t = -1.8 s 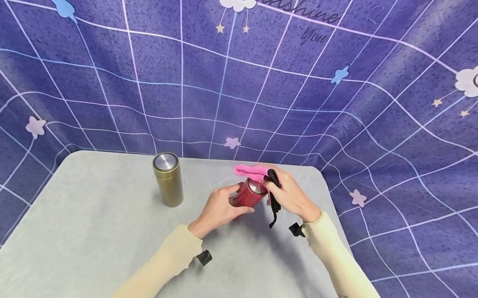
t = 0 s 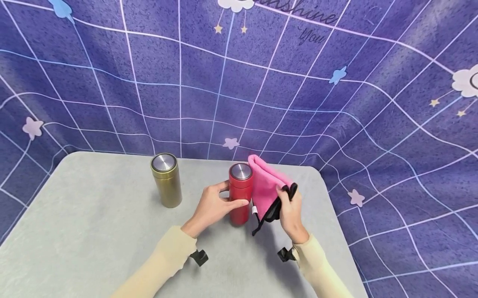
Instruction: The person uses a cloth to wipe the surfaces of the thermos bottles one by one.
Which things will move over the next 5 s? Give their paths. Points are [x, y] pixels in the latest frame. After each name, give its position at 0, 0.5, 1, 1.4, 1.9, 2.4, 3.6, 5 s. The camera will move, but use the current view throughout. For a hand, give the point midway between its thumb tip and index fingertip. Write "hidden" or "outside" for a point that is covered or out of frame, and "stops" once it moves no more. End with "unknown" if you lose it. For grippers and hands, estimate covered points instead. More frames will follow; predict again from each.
red thermos bottle: [240, 195] [224, 183] [220, 175] [223, 177] [222, 179] [225, 180] [229, 180] [223, 183]
pink cloth with black trim: [268, 190] [269, 204] [265, 205] [260, 208] [259, 209] [257, 208] [251, 209] [255, 206]
left hand: [239, 193] [221, 183] [215, 177] [218, 179] [215, 178] [221, 182] [227, 189] [220, 189]
right hand: [270, 187] [273, 199] [267, 206] [257, 206] [258, 206] [263, 197] [255, 195] [250, 192]

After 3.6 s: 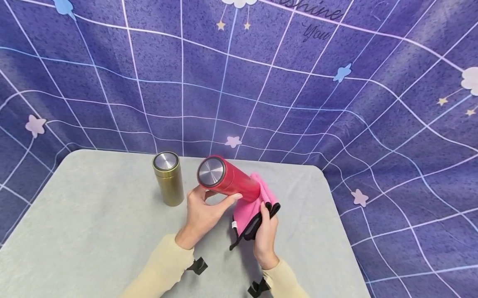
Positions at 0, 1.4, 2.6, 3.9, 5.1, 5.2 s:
red thermos bottle: [231, 180] [225, 181] [247, 186] [263, 184] [260, 186] [260, 186]
pink cloth with black trim: [253, 209] [257, 206] [277, 223] [313, 210] [287, 227] [282, 227]
left hand: [229, 188] [222, 188] [239, 183] [255, 180] [223, 208] [217, 210]
right hand: [257, 194] [252, 191] [287, 210] [324, 200] [293, 214] [287, 215]

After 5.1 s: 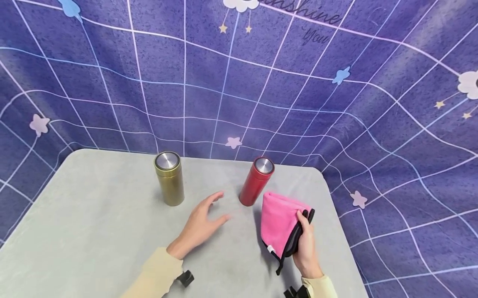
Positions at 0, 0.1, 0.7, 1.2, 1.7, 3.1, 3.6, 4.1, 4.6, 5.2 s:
pink cloth with black trim: [283, 223] [278, 224] [245, 220] [233, 207] [227, 195] [224, 180] [224, 180] [224, 180] [220, 182] [212, 181]
left hand: [221, 204] [216, 206] [183, 207] [156, 198] [148, 179] [162, 162] [161, 165] stops
right hand: [289, 211] [284, 213] [248, 208] [235, 194] [231, 185] [229, 170] [228, 170] [228, 171] [224, 174] [212, 175]

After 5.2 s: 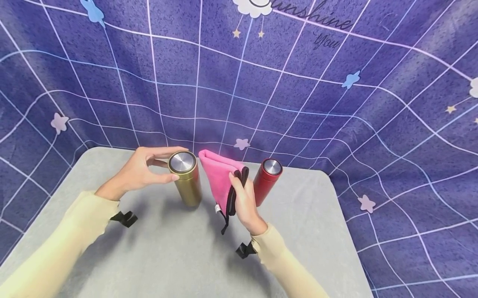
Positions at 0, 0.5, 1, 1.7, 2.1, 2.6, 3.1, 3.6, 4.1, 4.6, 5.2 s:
pink cloth with black trim: [222, 180] [215, 183] [208, 177] [208, 181] [208, 183] [208, 185] [209, 191] [212, 196] [213, 194] [214, 195] [214, 183]
left hand: [177, 163] [178, 167] [179, 163] [178, 161] [176, 158] [172, 154] [164, 150] [166, 152] [170, 155] [174, 158] [183, 158]
right hand: [222, 174] [212, 183] [201, 180] [202, 186] [203, 186] [203, 186] [203, 187] [203, 189] [205, 193] [206, 195] [206, 184]

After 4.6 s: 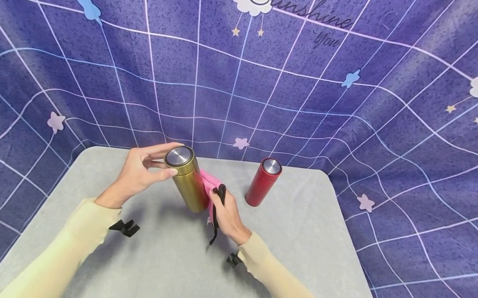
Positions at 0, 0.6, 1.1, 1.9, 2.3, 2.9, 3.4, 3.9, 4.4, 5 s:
gold thermos bottle: [188, 180] [192, 184] [193, 185] [188, 181] [189, 163] [190, 175] [187, 178] stops
pink cloth with black trim: [213, 195] [213, 183] [213, 182] [206, 185] [200, 194] [197, 208] [196, 222] [194, 220] [192, 219] [214, 218]
left hand: [173, 158] [181, 158] [182, 154] [180, 150] [181, 152] [180, 151] [177, 150] stops
right hand: [205, 195] [205, 184] [205, 191] [194, 196] [186, 206] [180, 224] [180, 238] unknown

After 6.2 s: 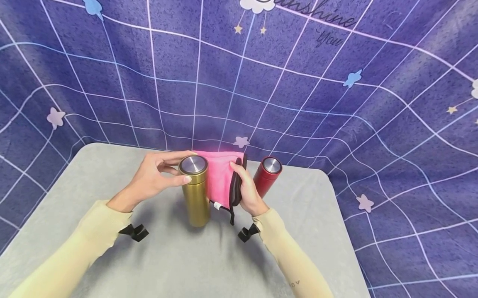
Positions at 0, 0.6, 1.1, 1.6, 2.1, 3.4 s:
pink cloth with black trim: [223, 179] [221, 183] [220, 191] [217, 200] [215, 208] [202, 194]
left hand: [188, 166] [188, 165] [190, 162] [184, 156] [180, 152] [184, 156]
right hand: [222, 168] [215, 173] [212, 179] [209, 188] [208, 196] [196, 204]

